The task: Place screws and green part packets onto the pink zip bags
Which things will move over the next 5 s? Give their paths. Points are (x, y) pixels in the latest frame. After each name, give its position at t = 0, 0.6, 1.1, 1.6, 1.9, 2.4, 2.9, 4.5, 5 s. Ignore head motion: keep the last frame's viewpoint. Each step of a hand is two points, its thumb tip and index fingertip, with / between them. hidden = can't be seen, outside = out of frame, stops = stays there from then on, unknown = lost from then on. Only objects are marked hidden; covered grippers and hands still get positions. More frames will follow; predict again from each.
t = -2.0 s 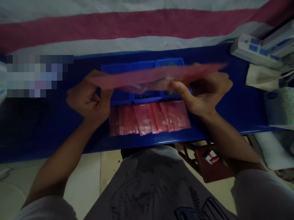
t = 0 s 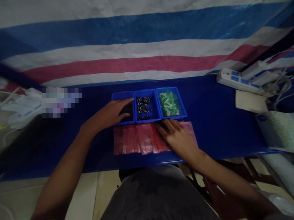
pink zip bag with parts: (185, 135) (185, 135) (185, 135) (185, 135) (170, 134) (165, 134) (117, 128) (144, 103) (139, 100)
left hand: (129, 115)/(134, 98) (134, 112)/(135, 104) (138, 124)/(139, 110) (153, 147)/(157, 133) (162, 152)/(164, 140) (175, 153)/(165, 126) (123, 133)/(112, 122) (124, 106)/(124, 103) (136, 107)/(134, 109)
right hand: (163, 129)/(158, 128) (151, 132)/(153, 138) (163, 104)/(154, 102) (176, 137)/(178, 139) (165, 136)/(171, 142) (172, 139)/(174, 144) (167, 145)/(163, 131) unknown

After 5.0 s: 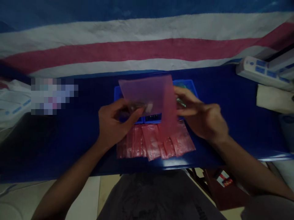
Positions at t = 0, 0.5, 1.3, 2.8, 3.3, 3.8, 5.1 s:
pink zip bag with parts: (149, 101) (139, 103) (129, 105) hidden hidden hidden hidden
pink zip bag with parts: (182, 139) (182, 139) (182, 139) (163, 110) (183, 98) (154, 121) (131, 104)
right hand: (195, 111)/(174, 118) (187, 105)/(181, 102) (186, 137)/(187, 141) (180, 115)/(186, 103) unknown

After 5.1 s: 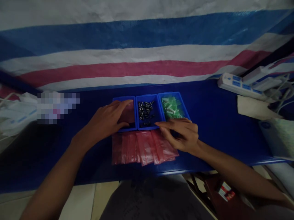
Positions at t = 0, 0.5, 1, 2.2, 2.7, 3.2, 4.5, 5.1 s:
pink zip bag with parts: (165, 146) (162, 144) (143, 121) (151, 116) (162, 108) (145, 112) (124, 113) (124, 113)
left hand: (126, 122)/(132, 102) (131, 119)/(135, 103) (147, 147)/(151, 138) (136, 118)/(133, 113) unknown
right hand: (161, 128)/(154, 130) (158, 147)/(170, 151) (149, 140)/(164, 145) unknown

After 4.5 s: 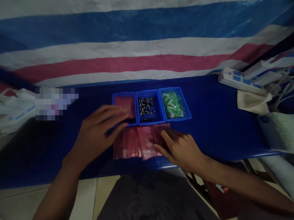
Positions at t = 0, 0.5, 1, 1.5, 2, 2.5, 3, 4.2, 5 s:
pink zip bag with parts: (154, 141) (154, 141) (163, 140) (171, 82) (145, 93) (146, 84) (129, 74) (123, 101) (124, 107)
left hand: (126, 124)/(129, 117) (143, 158)/(146, 146) (152, 163)/(156, 147) (141, 113)/(140, 90) (124, 91)/(117, 85) unknown
right hand: (157, 142)/(160, 139) (169, 149)/(170, 145) (173, 140)/(175, 146) (174, 109)/(171, 111) (174, 82)/(158, 82) (171, 81)/(187, 85) (166, 86)/(151, 95) (159, 136)/(156, 142) (154, 149)/(151, 141)

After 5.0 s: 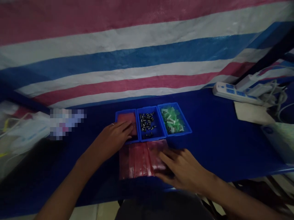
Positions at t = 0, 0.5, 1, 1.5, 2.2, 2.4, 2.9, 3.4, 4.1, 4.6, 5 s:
pink zip bag with parts: (157, 156) (166, 161) (161, 140) (142, 131) (137, 123) (143, 119) (147, 134) (147, 130) (125, 120) (128, 126) (129, 125)
left hand: (125, 134)/(134, 130) (132, 134)/(136, 128) (131, 130)/(133, 131) unknown
right hand: (159, 168)/(156, 158) (178, 164)/(160, 162) (167, 135)/(156, 137) (158, 142)/(143, 144) (157, 129)/(161, 112) (161, 127)/(163, 114) (170, 124)/(164, 127) (166, 125)/(167, 125) (166, 126)/(158, 125) (153, 172)/(146, 161) (163, 165)/(156, 160)

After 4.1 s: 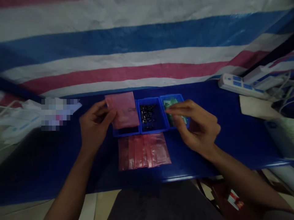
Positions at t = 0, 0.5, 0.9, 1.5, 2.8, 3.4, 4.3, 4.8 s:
pink zip bag with parts: (123, 110) (126, 116) stops
pink zip bag with parts: (155, 150) (155, 150) (156, 151) (156, 140) (147, 108) (143, 120) (148, 107) (147, 115)
left hand: (121, 110)/(116, 101) (128, 125)/(136, 122) (138, 122)/(141, 117) (151, 144)/(151, 115) (136, 117)/(129, 115) (122, 129)/(125, 125) (128, 113)/(126, 112) (139, 122)/(142, 132)
right hand: (170, 117)/(161, 115) (152, 163)/(145, 152) (162, 156)/(155, 152) (173, 136)/(170, 122) (169, 113)/(170, 113) (169, 122)/(167, 130) (176, 114)/(174, 112) (157, 126)/(152, 118)

